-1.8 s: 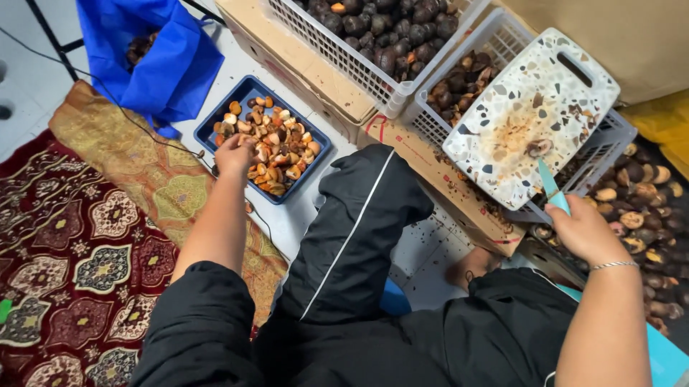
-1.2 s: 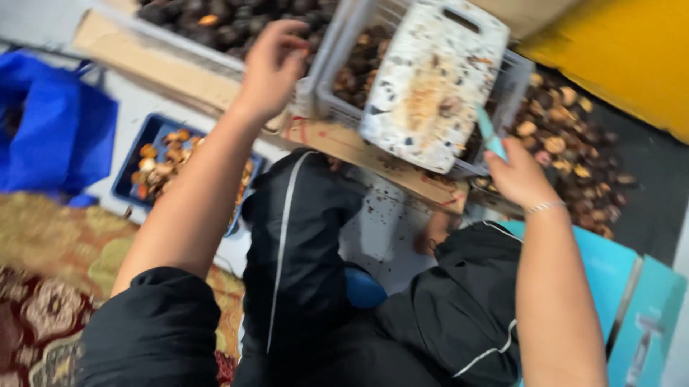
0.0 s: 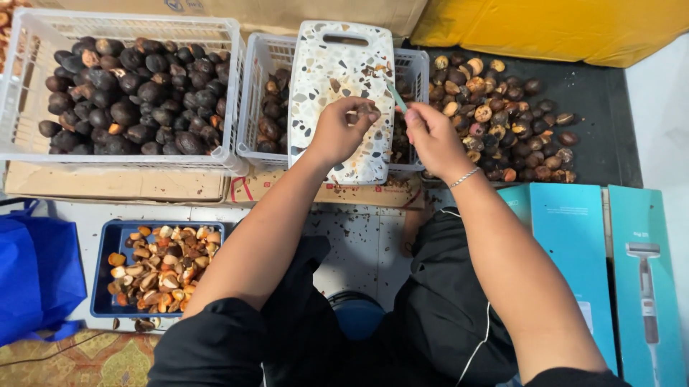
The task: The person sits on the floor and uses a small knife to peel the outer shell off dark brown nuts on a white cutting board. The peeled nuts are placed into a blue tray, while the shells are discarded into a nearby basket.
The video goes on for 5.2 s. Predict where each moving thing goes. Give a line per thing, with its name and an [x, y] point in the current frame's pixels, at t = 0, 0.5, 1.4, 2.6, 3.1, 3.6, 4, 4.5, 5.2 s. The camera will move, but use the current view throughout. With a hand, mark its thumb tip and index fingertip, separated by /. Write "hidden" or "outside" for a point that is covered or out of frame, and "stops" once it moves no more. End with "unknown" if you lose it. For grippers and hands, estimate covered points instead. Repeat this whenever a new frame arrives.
small light-blue knife: [402, 104] [402, 133] [383, 109] [390, 99] [412, 114] [378, 113] [381, 106] [384, 107] [385, 112]
left hand: [370, 114]/[372, 104] [376, 122]/[382, 108] [375, 125]/[374, 109] [371, 115]/[370, 97] [362, 110]/[364, 92] [371, 113]/[366, 101] [372, 115]/[367, 102] [371, 115]/[366, 101] [379, 125]/[372, 116]
right hand: [411, 112]/[399, 115] [388, 121]/[394, 80] [393, 119]/[381, 111] [401, 114]/[389, 103] [417, 120]/[433, 107] [395, 122]/[384, 101] [393, 117]/[383, 103] [399, 118]/[388, 107] [396, 124]/[388, 118]

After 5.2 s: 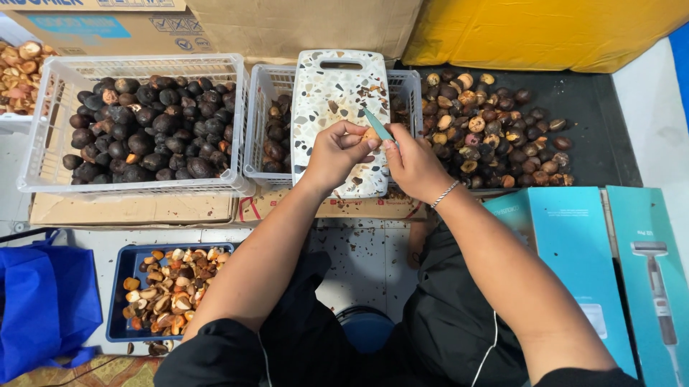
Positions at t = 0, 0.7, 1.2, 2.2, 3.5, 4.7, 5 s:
small light-blue knife: [380, 129] [388, 119] [383, 128] [390, 121] [381, 124] [382, 124] [388, 116]
right hand: [391, 139]/[383, 135] [398, 133]/[391, 144] [394, 135]/[380, 124] [400, 132]/[387, 151] [390, 135]/[387, 143] [391, 134]/[376, 131] [398, 129]/[389, 144]

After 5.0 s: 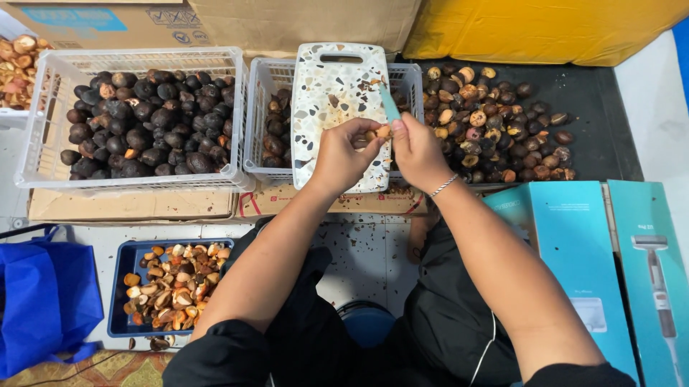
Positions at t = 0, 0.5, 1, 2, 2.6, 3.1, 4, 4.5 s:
small light-blue knife: [391, 109] [411, 101] [409, 111] [379, 188] [402, 167] hidden hidden hidden
brown nut half with orange kernel: [381, 132] [337, 105] [176, 237] hidden hidden hidden hidden hidden
left hand: [382, 141]/[380, 127] [331, 111]/[330, 89] [164, 229]/[162, 233] [306, 135]/[311, 117] [373, 108]/[377, 98] [467, 131]/[464, 134] [454, 137]/[486, 119] [383, 98]/[379, 79]
right hand: [401, 122]/[391, 137] [413, 111]/[404, 102] [411, 109]/[408, 114] [382, 194]/[378, 189] [405, 175]/[396, 164] [384, 244]/[362, 246] [383, 237]/[376, 232] [382, 210]/[373, 203]

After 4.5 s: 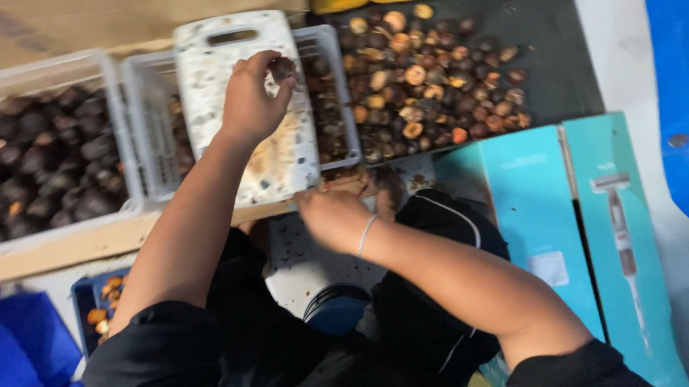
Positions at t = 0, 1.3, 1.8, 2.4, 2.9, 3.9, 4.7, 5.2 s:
dark reddish-brown nut: [282, 70] [281, 135] [281, 135] [281, 139] [284, 138] [284, 136] [278, 133] [254, 148]
left hand: [289, 81]/[279, 57] [272, 137]/[274, 126] [274, 140]/[280, 123] [280, 147]/[284, 126] [282, 149]/[285, 129] [289, 155]/[287, 127] [270, 151]/[278, 125] [257, 158]/[256, 142]
right hand: [317, 213]/[307, 206] [308, 185]/[290, 161] [313, 180]/[295, 160] [315, 180]/[299, 161] [312, 177]/[298, 162] [312, 173]/[298, 158] stops

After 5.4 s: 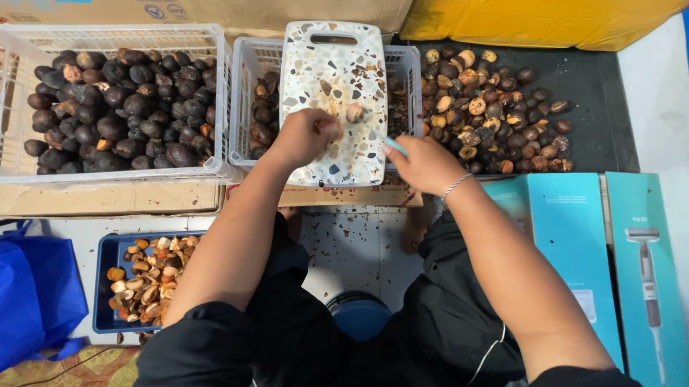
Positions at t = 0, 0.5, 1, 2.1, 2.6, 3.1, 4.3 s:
small light-blue knife: [392, 144] [400, 101] [403, 97] [367, 104] [365, 104] [364, 103] [368, 147]
dark reddish-brown nut: [329, 129] [364, 114] [364, 108] [358, 114] [359, 115] [358, 113] [331, 136]
left hand: [333, 136]/[332, 124] [364, 123]/[365, 111] [371, 118]/[365, 92] [364, 119]/[366, 107] [364, 120]/[367, 112] [362, 118]/[365, 106] [328, 142]/[322, 137]
right hand: [395, 152]/[395, 156] [385, 118]/[379, 117] [377, 120]/[375, 105] [381, 121]/[364, 90] [382, 123]/[370, 97] [381, 120]/[368, 95] [382, 162]/[377, 152]

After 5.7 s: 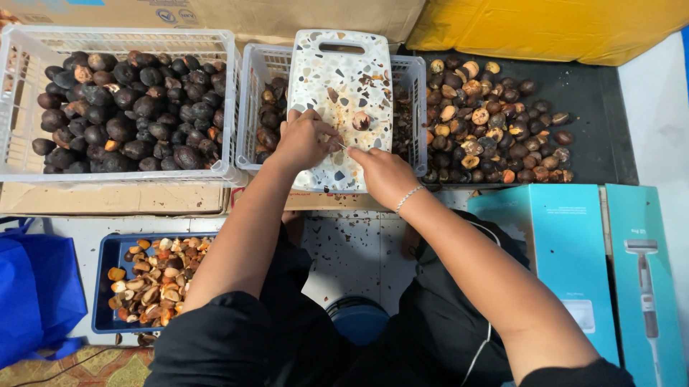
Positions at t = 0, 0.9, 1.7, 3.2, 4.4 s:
small light-blue knife: [349, 149] [349, 153] [392, 163] [415, 127] [416, 129]
dark reddish-brown nut: [334, 143] [331, 145] [325, 130] hidden hidden
cut nut half with pale face: [361, 121] [361, 121] [361, 121] [361, 121] [386, 113]
left hand: [336, 148]/[335, 137] [332, 151]/[338, 137] [331, 137]/[330, 134] [337, 111]/[341, 97] [384, 122]/[386, 104]
right hand: [371, 162]/[350, 150] [363, 168]/[348, 155] [398, 175]/[392, 162] [420, 135]/[438, 155] [418, 119]/[407, 115]

